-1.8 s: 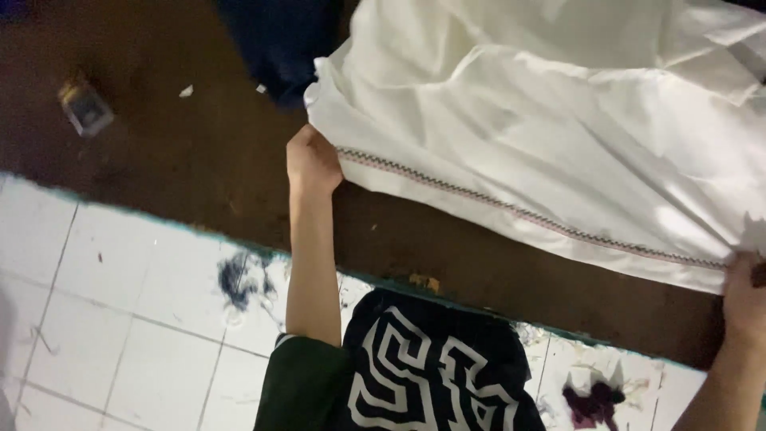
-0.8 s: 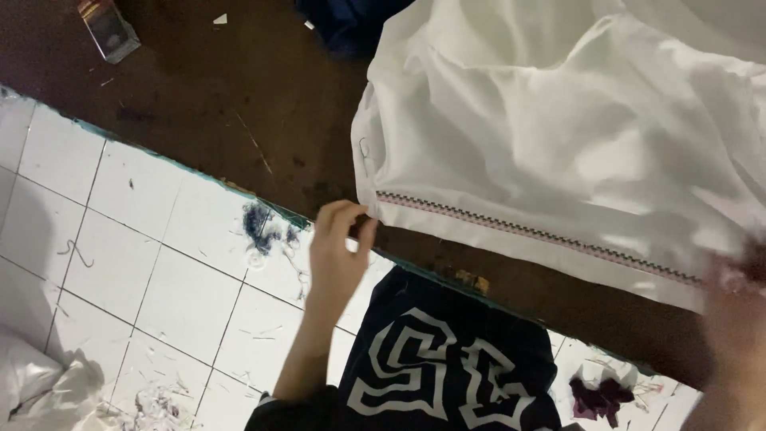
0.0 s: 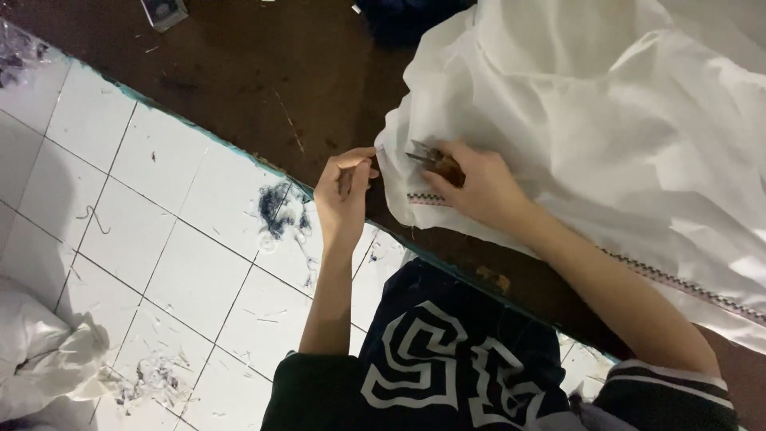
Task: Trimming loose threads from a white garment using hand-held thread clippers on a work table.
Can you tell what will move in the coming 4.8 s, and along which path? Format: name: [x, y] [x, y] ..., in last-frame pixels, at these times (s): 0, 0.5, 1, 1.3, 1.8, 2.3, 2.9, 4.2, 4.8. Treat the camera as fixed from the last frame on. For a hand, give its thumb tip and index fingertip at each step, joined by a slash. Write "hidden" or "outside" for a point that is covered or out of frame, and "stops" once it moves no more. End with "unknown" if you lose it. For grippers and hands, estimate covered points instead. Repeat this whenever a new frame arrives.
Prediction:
thread clippers: [436, 162] [404, 175] [402, 168] [401, 165] [422, 144] [430, 139] [427, 140] [490, 230] [489, 230]
left hand: [364, 163]/[369, 160] [355, 160]/[362, 154] [357, 159]/[363, 154] [356, 159]/[362, 154] [389, 158]/[383, 155] [381, 150]/[382, 157] [241, 196]/[247, 197] [413, 218]/[400, 218] [397, 218]/[398, 222]
right hand: [424, 174]/[436, 148] [398, 180]/[415, 174] [398, 174]/[417, 178] [397, 173]/[412, 166] [412, 152]/[422, 156] [416, 147]/[423, 147] [410, 148]/[418, 147] [483, 239]/[490, 213] [481, 239]/[494, 213]

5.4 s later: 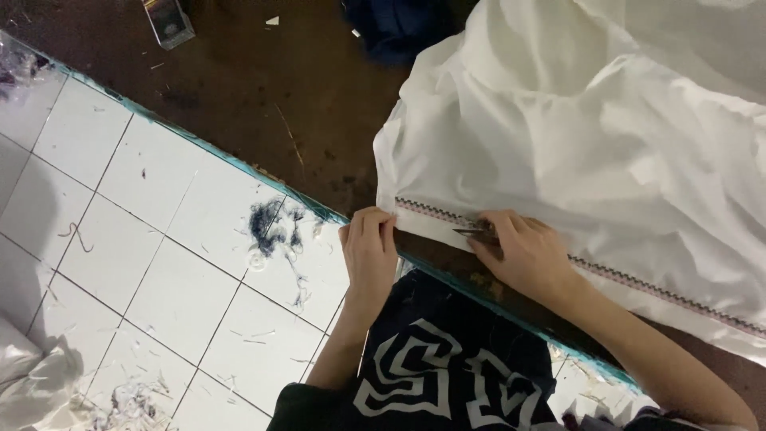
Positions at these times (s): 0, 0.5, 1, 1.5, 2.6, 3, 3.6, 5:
white garment with patterned trim: [586, 144] [586, 144] [573, 148] [566, 151] [566, 151] [557, 147] [575, 132] [619, 145]
thread clippers: [480, 232] [405, 222] [423, 218] [388, 255] [414, 238] [502, 279] [579, 230] [511, 224]
left hand: [391, 218]/[392, 222] [376, 221]/[380, 220] [356, 257]/[361, 256] [347, 250]/[358, 253] [315, 261]/[307, 254] [368, 230]/[375, 215] [439, 211]/[441, 211] [453, 210]/[456, 201]
right hand: [469, 241]/[481, 216] [411, 236]/[420, 217] [414, 230]/[428, 207] [392, 261]/[405, 251] [407, 254]/[419, 227] [495, 286]/[494, 249] [560, 239]/[571, 214] [496, 232]/[512, 209]

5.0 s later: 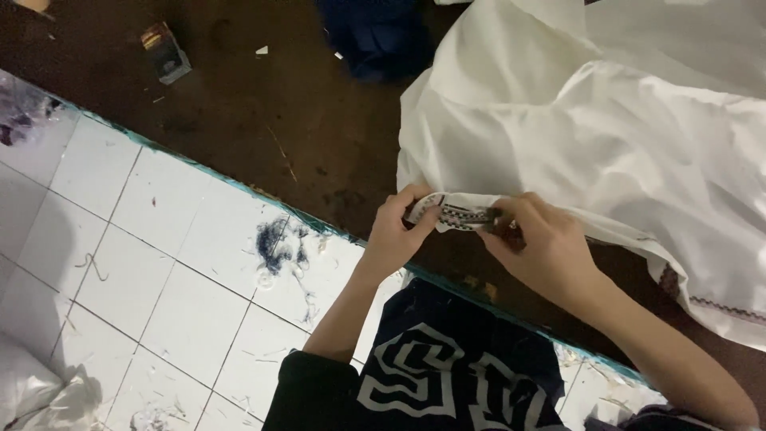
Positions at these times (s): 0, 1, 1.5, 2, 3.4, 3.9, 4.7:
white garment with patterned trim: [592, 138] [592, 137] [599, 135] [610, 137] [601, 133] [601, 141] [614, 137]
thread clippers: [494, 220] [474, 216] [488, 210] [496, 191] [497, 208] [496, 211] [530, 194]
left hand: [438, 211]/[441, 202] [436, 211]/[440, 208] [441, 212]/[445, 204] [449, 205]/[453, 207] [406, 204]/[409, 203] [460, 225]/[459, 213] [479, 209]/[479, 203]
right hand: [482, 230]/[495, 207] [474, 229]/[483, 210] [473, 223]/[486, 204] [477, 199]/[479, 201] [482, 219]/[480, 205] [475, 222]/[464, 210] [495, 208]/[485, 204]

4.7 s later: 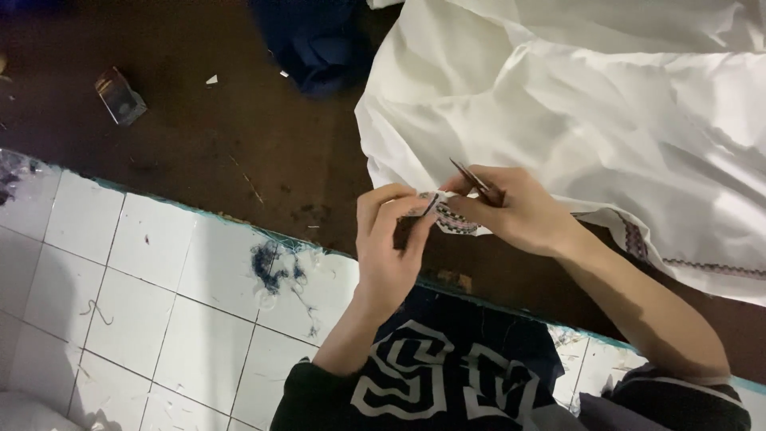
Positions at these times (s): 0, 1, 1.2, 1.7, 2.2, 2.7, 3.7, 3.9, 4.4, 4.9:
white garment with patterned trim: [563, 114] [563, 112] [567, 113] [570, 111] [568, 109] [569, 109] [610, 134] [610, 131] [594, 138] [585, 140]
thread clippers: [480, 184] [461, 205] [462, 206] [460, 208] [463, 204] [460, 208] outside outside outside outside
left hand: [430, 207]/[428, 202] [432, 194]/[434, 199] [436, 196]/[435, 201] [438, 197]/[437, 202] [436, 198]/[437, 203] [433, 203]/[433, 209] [331, 269]/[315, 239] [386, 266]/[391, 260] [354, 202]/[349, 221] [405, 202]/[401, 202]
right hand: [449, 203]/[440, 201] [479, 223]/[485, 202] [482, 221]/[486, 206] [480, 217]/[491, 219] [483, 215]/[494, 216] [477, 222]/[488, 216] [749, 261]/outside [751, 307]/outside outside outside

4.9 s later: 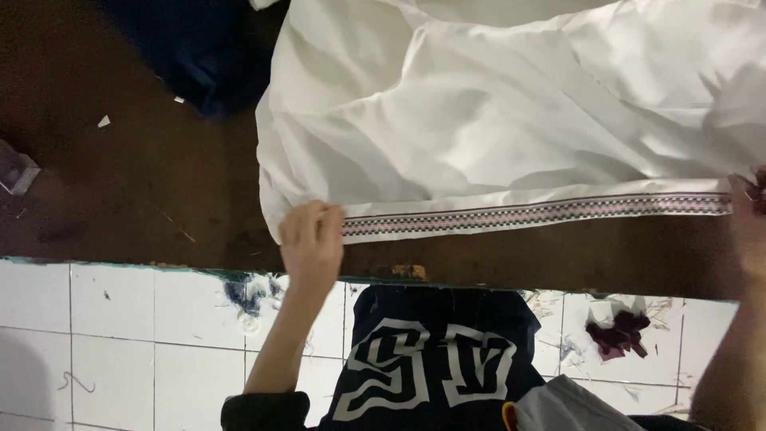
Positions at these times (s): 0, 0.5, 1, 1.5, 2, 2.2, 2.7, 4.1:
thread clippers: [755, 192] [522, 243] [478, 234] [458, 217] [576, 183] [604, 189] [521, 210] [569, 218]
left hand: [341, 208]/[336, 209] [454, 203]/[447, 198] [436, 194]/[431, 201] [426, 196]/[423, 205] [539, 272]/[549, 288] [593, 352]/[598, 343] [366, 236]/[370, 223] [439, 251]/[430, 217]
right hand: [735, 181]/[747, 174] [507, 261]/[517, 230] [475, 250]/[482, 226] [459, 235]/[469, 219] [555, 197]/[571, 192] [582, 203]/[598, 185] [511, 230]/[522, 199] [551, 230]/[570, 206]

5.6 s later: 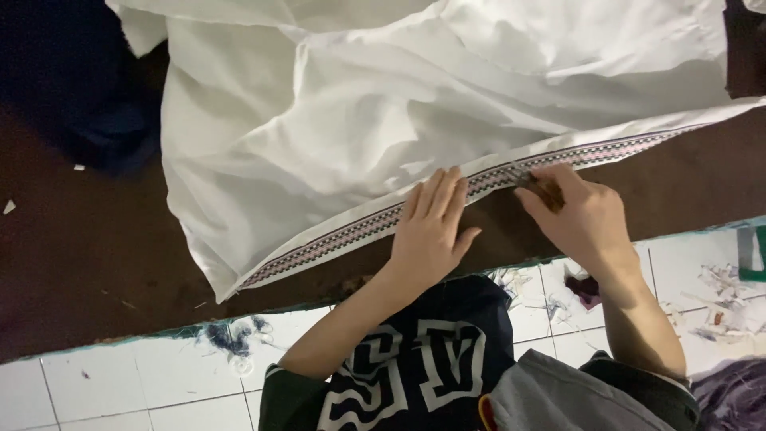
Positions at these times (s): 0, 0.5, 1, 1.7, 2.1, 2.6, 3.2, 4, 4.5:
white garment with patterned trim: [419, 108] [419, 108] [419, 108] [419, 108] [419, 108] [419, 108] [410, 126] stops
thread clippers: [540, 189] [513, 177] [599, 184] [586, 179] [561, 149] outside [712, 109] outside [709, 107]
left hand: [481, 226]/[464, 181] [487, 227]/[481, 187] [538, 241]/[534, 186] [533, 243]/[528, 192] [519, 250]/[522, 201] [505, 259]/[505, 215] [504, 256]/[503, 213] [503, 259]/[505, 211] [500, 263]/[506, 211]
right hand: [522, 193]/[536, 174] [511, 184]/[522, 176] [583, 194]/[605, 174] [574, 185]/[589, 168] [547, 160]/[561, 150] [760, 208]/outside [684, 123]/[698, 126] outside [700, 108]/[702, 109]

